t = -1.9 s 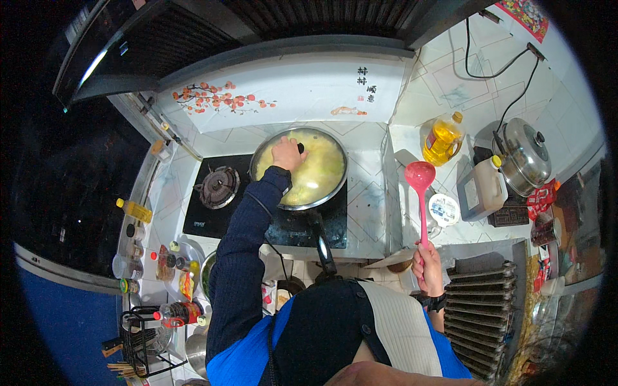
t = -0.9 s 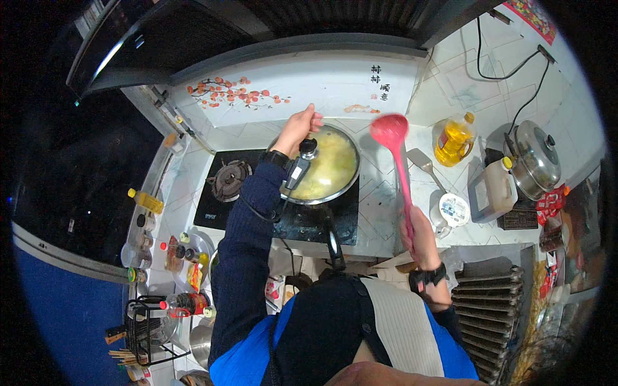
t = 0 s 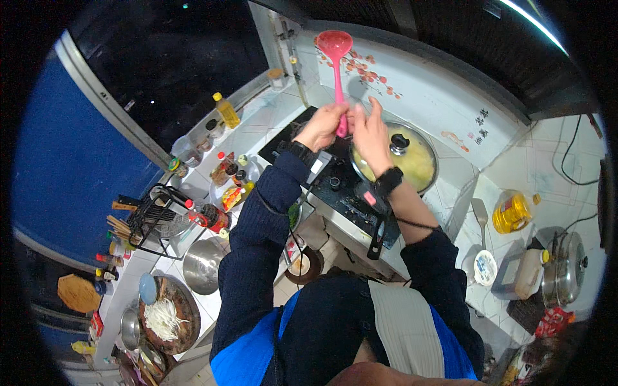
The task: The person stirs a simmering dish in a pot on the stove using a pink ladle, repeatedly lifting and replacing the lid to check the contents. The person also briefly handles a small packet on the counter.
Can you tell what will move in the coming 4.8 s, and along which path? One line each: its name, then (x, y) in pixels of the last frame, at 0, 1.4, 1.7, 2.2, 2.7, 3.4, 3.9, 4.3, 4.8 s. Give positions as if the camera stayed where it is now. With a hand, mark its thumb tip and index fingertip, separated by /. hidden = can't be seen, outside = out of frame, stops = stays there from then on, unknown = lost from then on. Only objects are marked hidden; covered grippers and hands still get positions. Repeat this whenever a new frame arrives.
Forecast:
pink ladle: (337, 72) (242, 14) (287, 64) (300, 87) (342, 99) (369, 96) (372, 89) (425, 131) (454, 180)
left hand: (345, 101)/(352, 111) (264, 48)/(273, 55) (308, 112)/(319, 115) (311, 120)/(320, 122) (449, 270)/(458, 253) (454, 264)/(457, 263) (434, 303)/(446, 300) (340, 211)/(343, 203) (395, 152)/(394, 130)
right hand: (361, 112)/(366, 109) (326, 120)/(323, 122) (315, 141)/(311, 136) (332, 125)/(333, 140) (361, 122)/(369, 130) (398, 117)/(403, 125) (405, 117)/(409, 125) (435, 186)/(432, 189) (452, 231)/(450, 237)

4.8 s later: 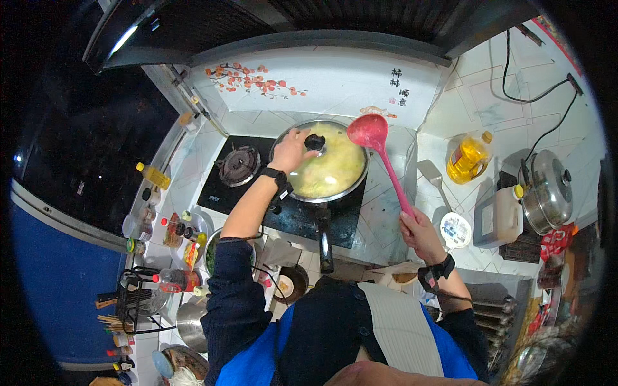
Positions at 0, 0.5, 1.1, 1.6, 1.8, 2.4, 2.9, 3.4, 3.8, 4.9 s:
pink ladle: (384, 159) (414, 166) (394, 160) (378, 164) (374, 166) (366, 166) (363, 145) (340, 132) (332, 148) (331, 161)
glass pot lid with black knob: (320, 159) (320, 159) (263, 133) (235, 153) (238, 159) (241, 164) (241, 163) stops
left hand: (317, 153)/(308, 131) (327, 148)/(319, 136) (257, 113)/(249, 110) (231, 138)/(223, 135) (234, 147)/(225, 143) (240, 155)/(231, 151) (245, 158)/(230, 146) (298, 216)/(287, 227) (320, 238)/(334, 244) (326, 230)/(335, 242)
right hand: (402, 213)/(402, 219) (421, 220)/(420, 227) (405, 214)/(400, 220) (392, 214)/(386, 222) (389, 215)/(383, 224) (382, 213)/(375, 223) (381, 184)/(383, 170) (364, 164)/(360, 146) (360, 178)/(354, 164) (366, 188)/(358, 171)

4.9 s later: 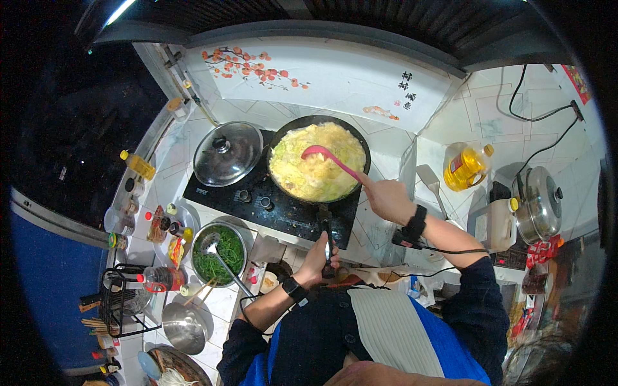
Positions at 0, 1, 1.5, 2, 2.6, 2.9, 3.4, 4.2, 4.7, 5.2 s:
pink ladle: (334, 160) (319, 145) (298, 165) (298, 159) (344, 167) (324, 168) (338, 129) (340, 129) (343, 154) (343, 162)
right hand: (369, 190)/(361, 172) (353, 167)/(338, 152) (347, 173)/(325, 167) (350, 168)/(329, 160) (381, 181)/(365, 169) (355, 189)/(343, 175) (362, 159)/(356, 143) (361, 157)/(357, 143) (377, 177)/(369, 163) (372, 184)/(358, 168)

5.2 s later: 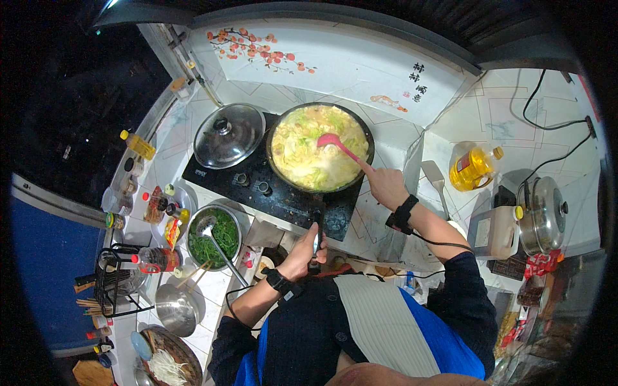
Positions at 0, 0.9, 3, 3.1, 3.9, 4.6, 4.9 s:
pink ladle: (346, 151) (334, 146) (335, 148) (337, 148) (368, 151) (337, 157) (341, 134)
right hand: (374, 176)/(361, 158) (369, 171)/(353, 152) (376, 180)/(366, 164) (380, 182)/(369, 165) (416, 185)/(401, 166) (364, 186)/(357, 168) (372, 168)/(364, 149)

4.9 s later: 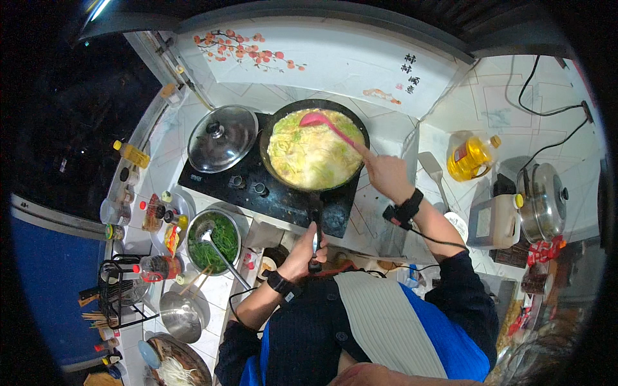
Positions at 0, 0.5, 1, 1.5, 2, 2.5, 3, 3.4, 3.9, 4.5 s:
pink ladle: (335, 130) (348, 153) (325, 139) (308, 135) (343, 128) (330, 169) (333, 160) (330, 171) (373, 156) (346, 139)
right hand: (368, 163)/(358, 144) (384, 179)/(370, 162) (364, 172)/(350, 155) (346, 156)/(329, 141) (362, 158)/(357, 142) (363, 198)/(356, 180) (370, 200)/(362, 180) (362, 202)/(355, 185) (420, 173)/(401, 161) (381, 174)/(371, 156)

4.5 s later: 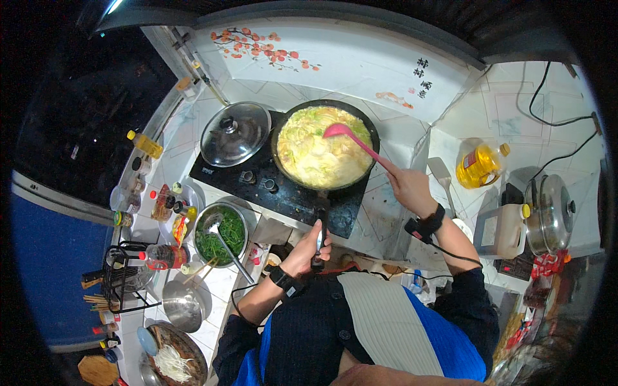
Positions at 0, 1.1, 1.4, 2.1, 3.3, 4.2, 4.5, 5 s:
pink ladle: (356, 140) (321, 132) (344, 122) (350, 132) (362, 164) (373, 182) (384, 182) (403, 160)
glass pot lid with black knob: (236, 134) (236, 134) (236, 134) (236, 134) (236, 134) (238, 136) (235, 136) (232, 119)
left hand: (318, 222)/(327, 235) (319, 221)/(328, 236) (319, 221)/(328, 237) (316, 221)/(328, 236) (205, 169)/(210, 171) (238, 128)/(227, 118) (231, 128)/(222, 120) (225, 103)/(217, 93)
right hand: (389, 177)/(380, 159) (348, 152)/(331, 134) (369, 157)/(360, 135) (372, 175)/(369, 156) (377, 218)/(378, 212) (379, 237)/(368, 242) (386, 240)/(375, 244) (410, 224)/(395, 229)

